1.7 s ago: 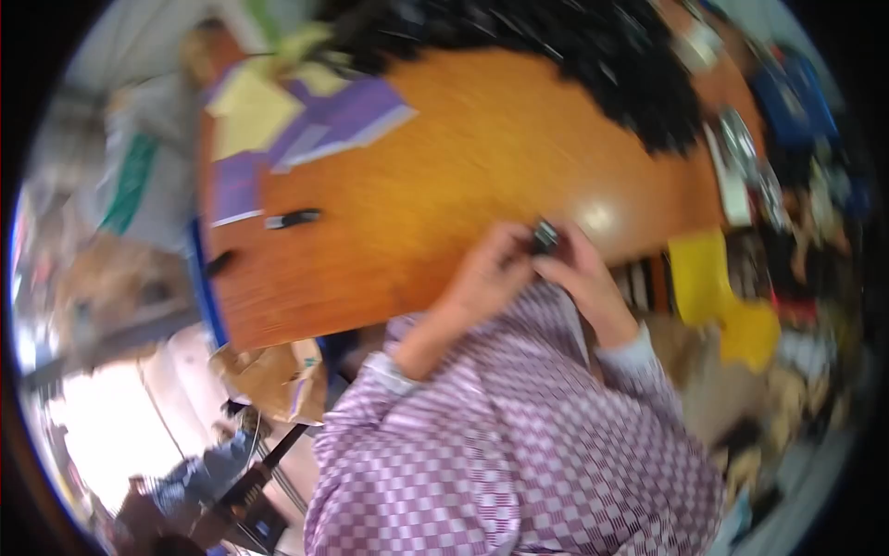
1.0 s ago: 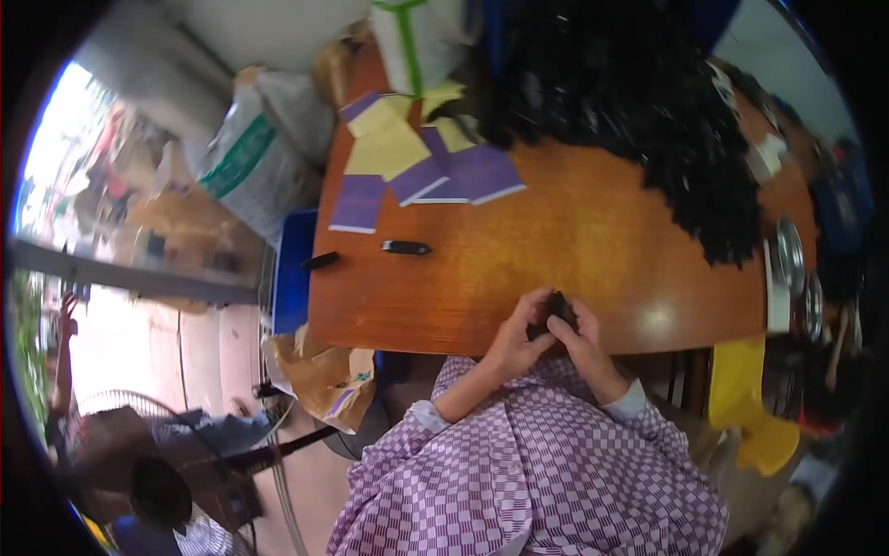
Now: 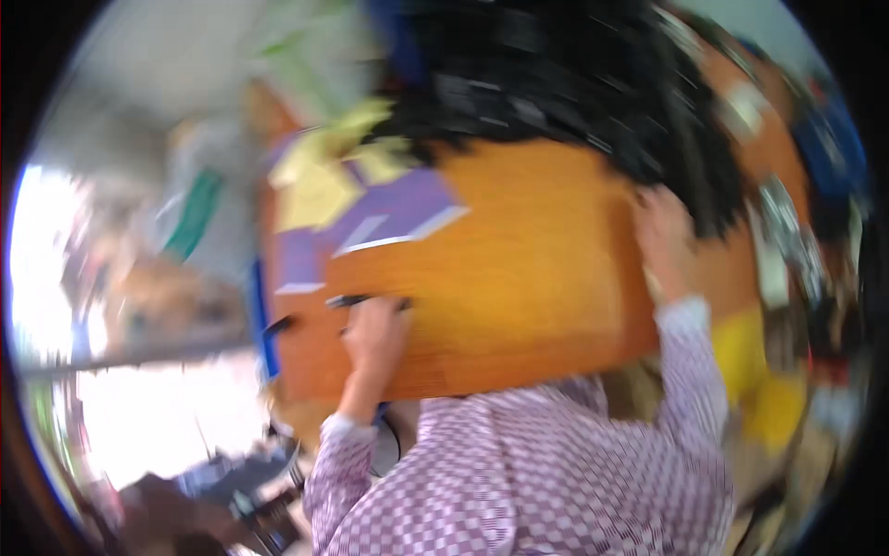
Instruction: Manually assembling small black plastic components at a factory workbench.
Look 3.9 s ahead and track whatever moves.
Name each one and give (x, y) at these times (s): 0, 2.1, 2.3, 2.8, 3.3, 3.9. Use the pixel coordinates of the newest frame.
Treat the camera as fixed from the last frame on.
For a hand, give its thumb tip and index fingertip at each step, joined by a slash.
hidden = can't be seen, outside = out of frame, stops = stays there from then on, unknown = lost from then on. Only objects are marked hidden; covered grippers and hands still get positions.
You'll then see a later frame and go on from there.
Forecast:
black oblong plastic housing: (400, 304) (428, 295) stops
small black plastic insert: hidden (565, 222) (565, 220) (575, 207) (574, 210) (573, 214)
left hand: (406, 314)/(401, 308) (443, 285)/(426, 274) stops
right hand: (649, 206)/(647, 194) (562, 228)/(565, 213) (561, 226)/(565, 214) (573, 209)/(575, 199) (571, 214)/(573, 205) (571, 218)/(573, 208)

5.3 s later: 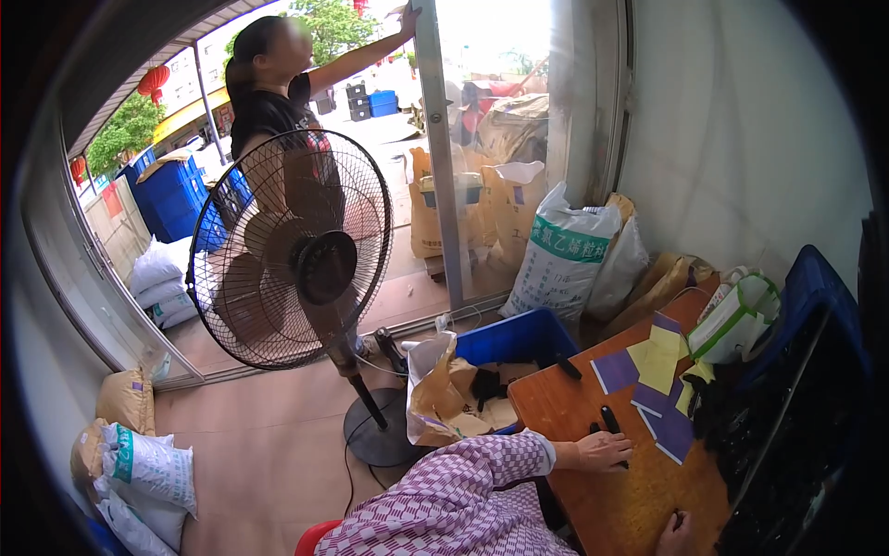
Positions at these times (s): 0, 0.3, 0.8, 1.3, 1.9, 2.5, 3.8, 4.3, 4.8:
black oblong plastic housing: hidden hidden hidden hidden hidden (656, 489) (633, 514) (636, 521) (636, 548)
left hand: (620, 470)/(623, 455) (620, 470)/(623, 456) (611, 491)/(606, 485) (633, 454)/(640, 445) (683, 396)/(692, 396) (651, 498)/(656, 489) (625, 525)/(633, 511) (619, 533)/(647, 506) (630, 552)/(653, 540)
right hand: (675, 515)/(679, 513) (675, 515)/(680, 512) (677, 517)/(679, 513) (671, 523)/(676, 522) (670, 523)/(676, 520) (668, 508)/(666, 509) (637, 523)/(643, 512) (630, 523)/(633, 513) (643, 551)/(646, 541)

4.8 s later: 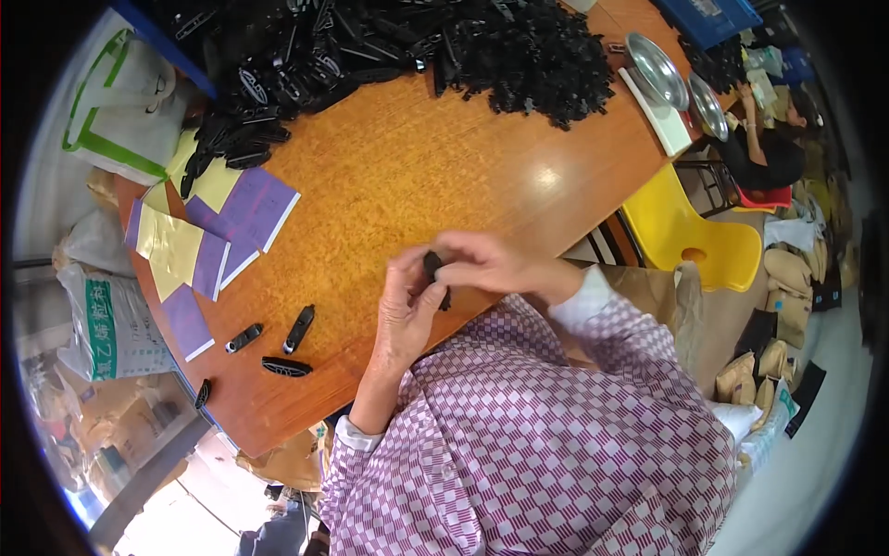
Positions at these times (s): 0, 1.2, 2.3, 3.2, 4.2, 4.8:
black oblong plastic housing: (436, 275) (317, 256) hidden (388, 355) hidden hidden
black oblong plastic housing: hidden (319, 210) (414, 259) (387, 316) (367, 309) (375, 318)
left hand: (442, 284)/(426, 247) (311, 203)/(311, 213) (408, 268)/(404, 263) (373, 308)/(379, 298) (392, 324)/(349, 296) (402, 323)/(352, 296)
right hand: (443, 262)/(426, 253) (521, 133)/(526, 128) (414, 247)/(416, 247) (408, 314)/(405, 307) (377, 318)/(350, 302) (383, 331)/(363, 316)

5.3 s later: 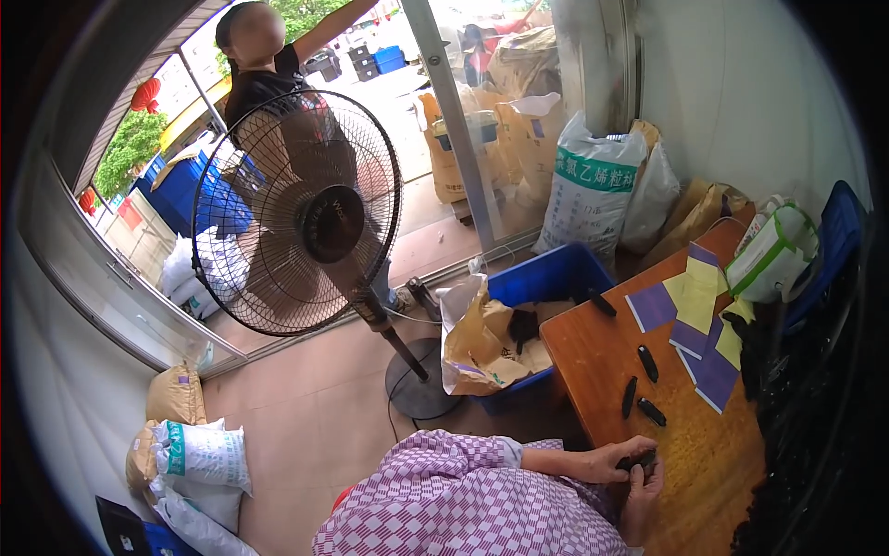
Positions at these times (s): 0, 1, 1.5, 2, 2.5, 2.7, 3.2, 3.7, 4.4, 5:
black oblong plastic housing: hidden hidden hidden (718, 303) (717, 462) (710, 471) (694, 484) (689, 486) (687, 500) (681, 470)
small black plastic insert: hidden hidden hidden hidden (732, 510) (716, 488) (684, 494) hidden hidden hidden
left hand: (628, 478)/(657, 443) (538, 276)/(537, 263) (719, 318)/(726, 315) (719, 311)/(723, 302) (709, 455)/(711, 457) (700, 465)/(704, 468) (682, 476)/(685, 481) (674, 482)/(679, 486) (661, 512)/(691, 490) (662, 487)/(667, 487)
right hand: (637, 463)/(643, 457) (628, 472)/(626, 467) (695, 510)/(697, 506) (741, 525)/(745, 531) (730, 514)/(731, 512) (715, 496)/(716, 494) (692, 499)/(695, 498) (681, 497)/(695, 480) (673, 502)/(682, 490) (725, 552)/(732, 550)

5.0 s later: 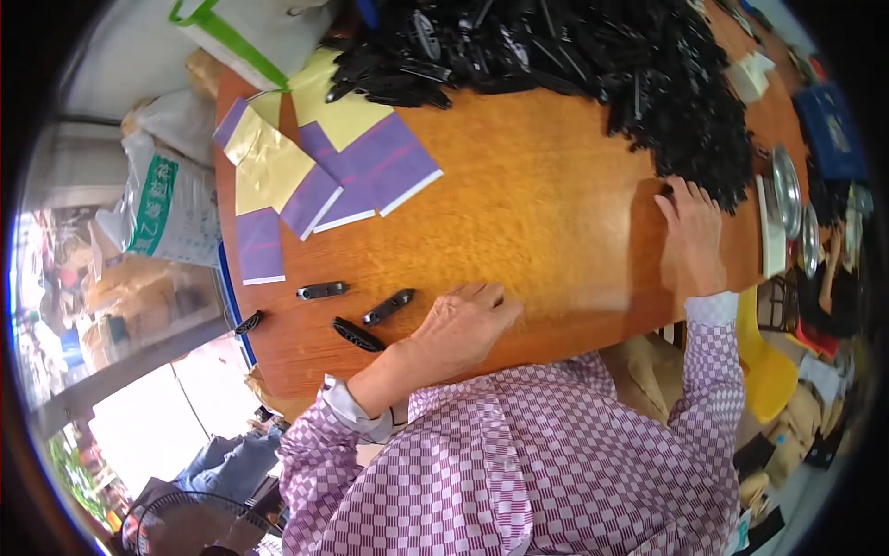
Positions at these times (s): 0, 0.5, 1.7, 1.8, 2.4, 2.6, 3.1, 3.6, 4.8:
black oblong plastic housing: (487, 313) (438, 325) stops
black oblong plastic housing: hidden hidden (538, 300) (540, 301) (538, 290) (536, 288) (540, 286) (541, 300) (466, 303)
left hand: (505, 319)/(510, 306) (377, 93)/(383, 74) (539, 313)/(528, 261) (539, 315)/(528, 262) (543, 313)/(527, 263) (543, 307)/(524, 260) (548, 308)/(529, 261) (547, 314)/(526, 263) (396, 64)/(405, 39)
right hand: (668, 197)/(672, 184) (665, 201)/(665, 187) (560, 321)/(557, 315) (560, 322)/(557, 317) (547, 309)/(552, 289) (547, 303)/(550, 299) (551, 298)/(552, 297) (541, 308)/(532, 274) (648, 139)/(644, 127)

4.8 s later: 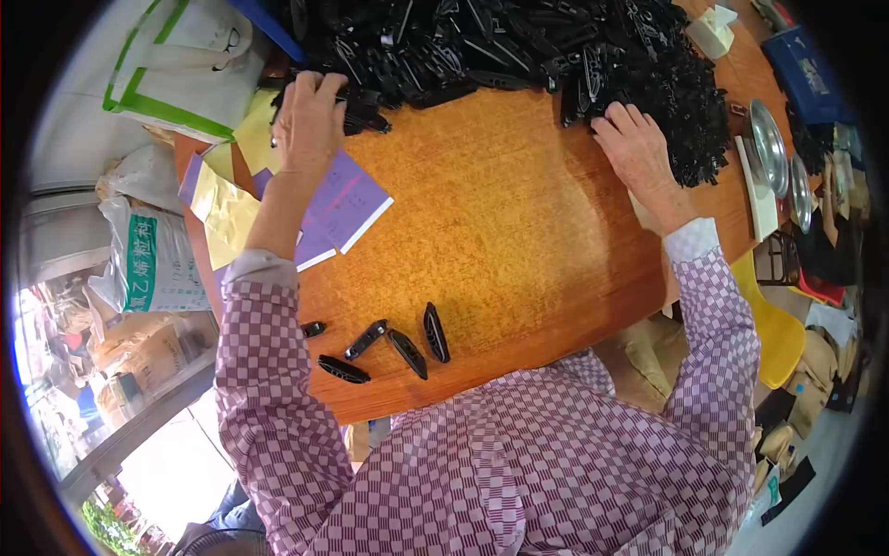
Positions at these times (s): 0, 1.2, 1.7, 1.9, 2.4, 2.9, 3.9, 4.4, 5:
black oblong plastic housing: hidden (457, 360) (503, 351) (521, 346) (535, 368) (514, 392) (482, 359) (237, 387) hidden
small black plastic insert: hidden (521, 144) (530, 349) (541, 349) (545, 347) hidden hidden hidden hidden
small black plastic insert: hidden hidden (571, 231) (571, 231) (571, 231) (571, 231) (571, 231) (571, 231) (545, 116)
left hand: (339, 105)/(343, 79) (447, 369)/(457, 332) (497, 363)/(507, 328) (514, 361)/(524, 319) (520, 367)/(546, 340) (532, 396)/(544, 370) (491, 377)/(463, 338) (237, 394)/(237, 379) (305, 153)/(310, 128)
right hand: (608, 135)/(602, 123) (537, 147)/(530, 138) (557, 349)/(550, 360) (559, 354)/(557, 364) (568, 345)/(561, 350) (540, 374)/(532, 377) (481, 374)/(463, 338) (565, 187)/(571, 164) (562, 134)/(567, 116)

